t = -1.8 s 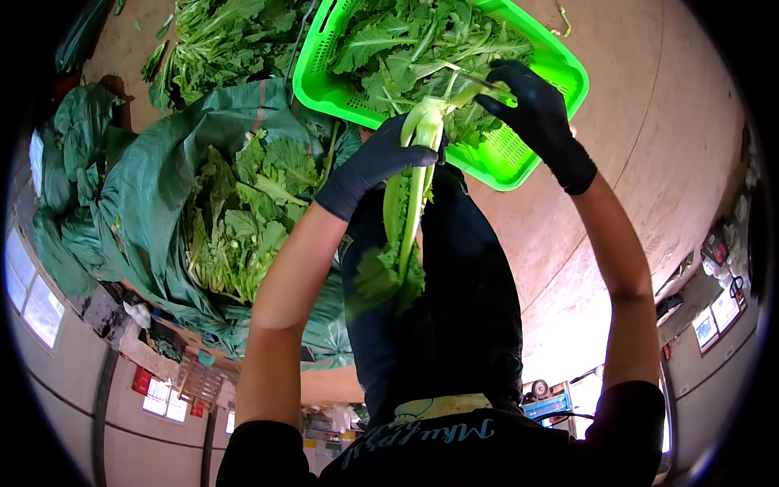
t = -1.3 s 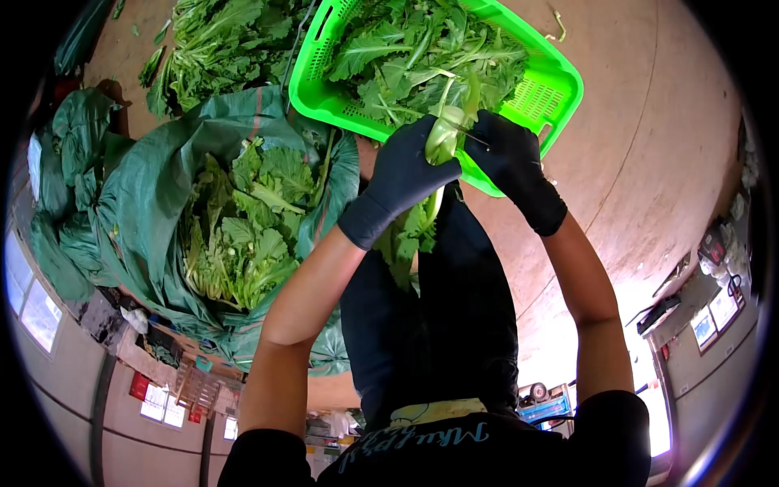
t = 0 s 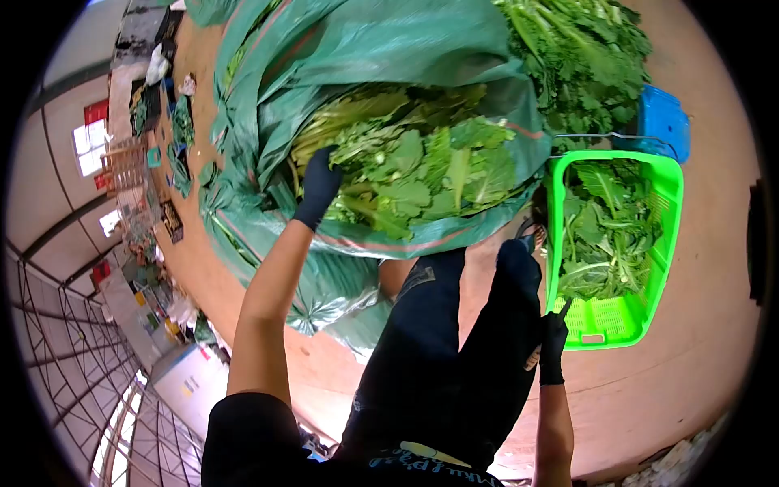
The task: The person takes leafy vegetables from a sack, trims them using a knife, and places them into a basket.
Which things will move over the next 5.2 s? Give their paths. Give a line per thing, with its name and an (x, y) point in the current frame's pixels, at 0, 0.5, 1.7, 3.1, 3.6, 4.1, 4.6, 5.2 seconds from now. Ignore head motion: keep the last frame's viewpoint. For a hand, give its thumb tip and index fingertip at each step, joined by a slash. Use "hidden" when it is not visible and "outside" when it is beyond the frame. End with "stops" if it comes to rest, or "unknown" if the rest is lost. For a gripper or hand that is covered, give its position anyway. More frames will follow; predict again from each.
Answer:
wooden-handled knife: (551, 326) (496, 321) (569, 325) (653, 332) (635, 343) (628, 342) (647, 351) (675, 314)
leafy mustard green plant: hidden hidden (437, 246) (612, 346) (600, 348) (611, 357) (615, 364) (618, 354)
left hand: (336, 165)/(334, 146) (268, 129)/(266, 112) (482, 211)/(489, 127) (636, 340)/(635, 312) (625, 339)/(623, 327) (636, 358)/(639, 333) (643, 359)/(640, 345) (641, 324)/(634, 324)
right hand: (550, 314)/(543, 321) (490, 317)/(492, 327) (531, 315)/(539, 305) (643, 333)/(645, 326) (632, 341)/(636, 346) (618, 343)/(617, 341) (630, 367)/(636, 350) (664, 326)/(662, 314)

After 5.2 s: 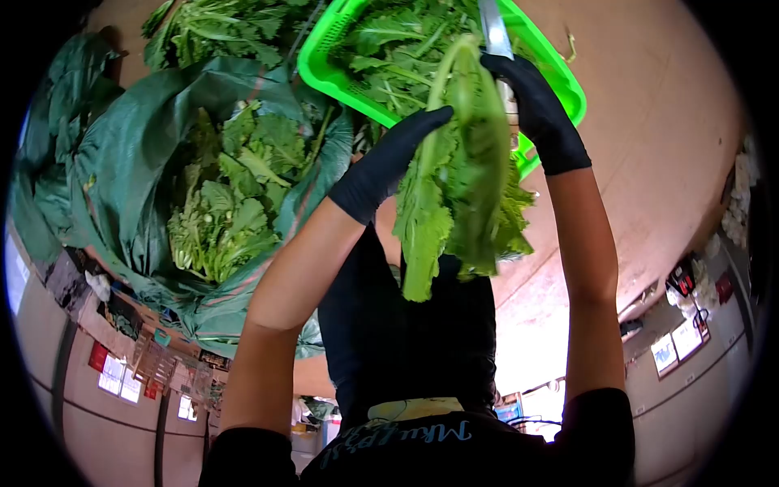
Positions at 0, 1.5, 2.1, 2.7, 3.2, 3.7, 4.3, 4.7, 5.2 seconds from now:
wooden-handled knife: (498, 44) (286, 202) (285, 209) (296, 210) (162, 292) (337, 195) (548, 142) (510, 144) (574, 158)
leafy mustard green plant: hidden hidden hidden (168, 282) (142, 332) (253, 254) (447, 158) (467, 165) (509, 143)
left hand: (440, 113)/(456, 116) (179, 253)/(181, 255) (173, 246)/(176, 248) (145, 327)/(146, 316) (147, 364)/(131, 352) (249, 253)/(182, 148) (473, 162)/(472, 109) (497, 164)/(495, 114) (523, 166)/(521, 121)
right hand: (498, 73)/(481, 66) (283, 207)/(294, 218) (284, 219)/(296, 226) (293, 218)/(305, 226) (186, 318)/(167, 302) (279, 255)/(281, 209) (537, 150)/(545, 127) (513, 155)/(527, 158) (546, 157)/(542, 149)

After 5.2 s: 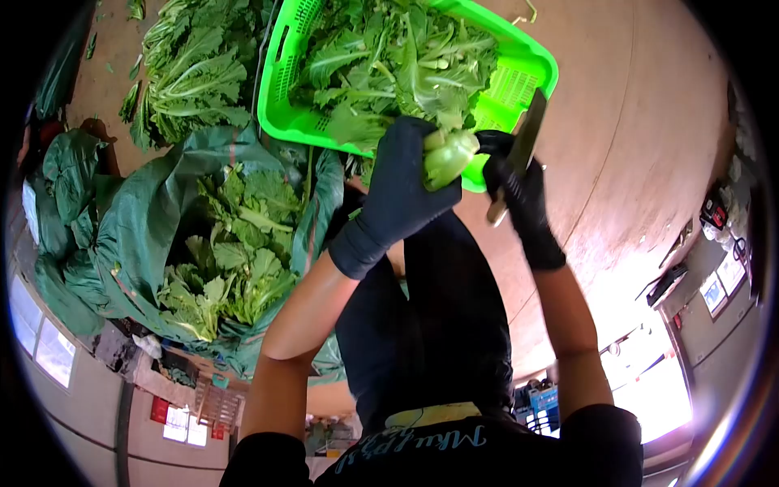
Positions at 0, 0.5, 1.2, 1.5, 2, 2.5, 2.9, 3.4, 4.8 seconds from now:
wooden-handled knife: (521, 149) (594, 153) (435, 86) (400, 147) (276, 232) (248, 271) (266, 261) (224, 286) (497, 108)
leafy mustard green plant: (436, 161) (473, 183) (245, 165) (145, 139) hidden hidden hidden hidden hidden
leafy mustard green plant: (197, 296) (197, 296) (197, 296) (197, 296) (197, 296) (209, 290) (202, 292) (178, 323) (391, 178)
left hand: (454, 183)/(436, 137) (390, 99)/(340, 51) (176, 173)/(180, 148) (146, 200)/(145, 197) (210, 339)/(216, 335) (202, 335)/(209, 331) (201, 345)/(206, 338) (174, 383)/(170, 364) (430, 166)/(409, 127)
right hand: (485, 160)/(484, 148) (577, 171)/(558, 133) (414, 103)/(411, 97) (386, 167)/(389, 172) (280, 244)/(289, 244) (254, 280)/(266, 278) (269, 272)/(282, 272) (230, 300)/(230, 291) (467, 129)/(473, 118)

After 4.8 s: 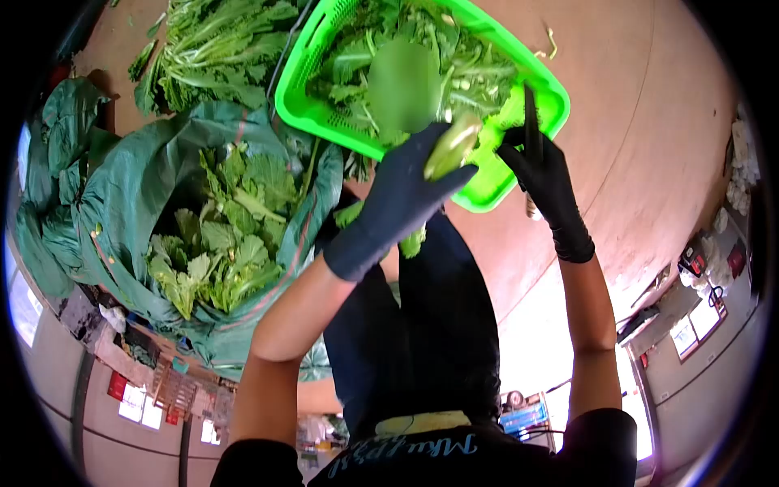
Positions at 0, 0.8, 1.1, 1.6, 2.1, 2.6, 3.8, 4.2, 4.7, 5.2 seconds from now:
wooden-handled knife: (532, 136) (449, 108) (343, 179) (420, 187) (425, 180) (349, 232) (254, 281) (399, 193) (533, 141) (500, 116)
leafy mustard green plant: (420, 183) (352, 167) (293, 150) (256, 166) (173, 85) hidden hidden hidden hidden hidden
leafy mustard green plant: (183, 270) (183, 270) (183, 270) (183, 270) (183, 270) (183, 270) (214, 297) (361, 243) (434, 207) (424, 188)
left hand: (474, 177)/(458, 137) (262, 110)/(279, 109) (189, 136)/(207, 129) (161, 192)/(176, 177) (110, 157)/(128, 145) (199, 313)/(192, 313) (165, 320)/(156, 300) (387, 237)/(360, 190) (490, 167)/(477, 132) (448, 115)/(441, 94)
right hand: (503, 150)/(507, 141) (428, 122)/(422, 124) (317, 201)/(314, 180) (400, 202)/(404, 202) (418, 207)/(426, 188) (351, 248)/(355, 245) (250, 285)/(260, 289) (414, 205)/(431, 199) (498, 159)/(506, 146) (467, 109)/(474, 104)

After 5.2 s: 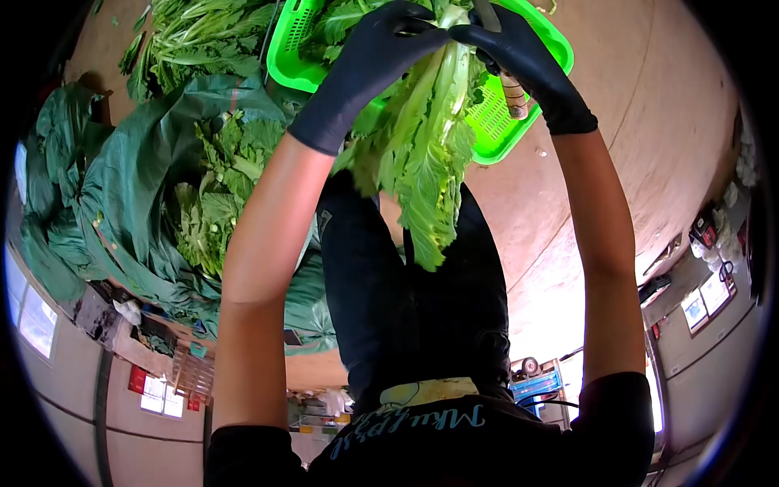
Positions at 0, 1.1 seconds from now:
wooden-handled knife: (494, 37) (514, 29)
leafy mustard green plant: (424, 128) (395, 120)
left hand: (438, 39)/(431, 24) (362, 41)/(375, 40)
right hand: (457, 29)/(466, 29) (482, 29)/(471, 28)

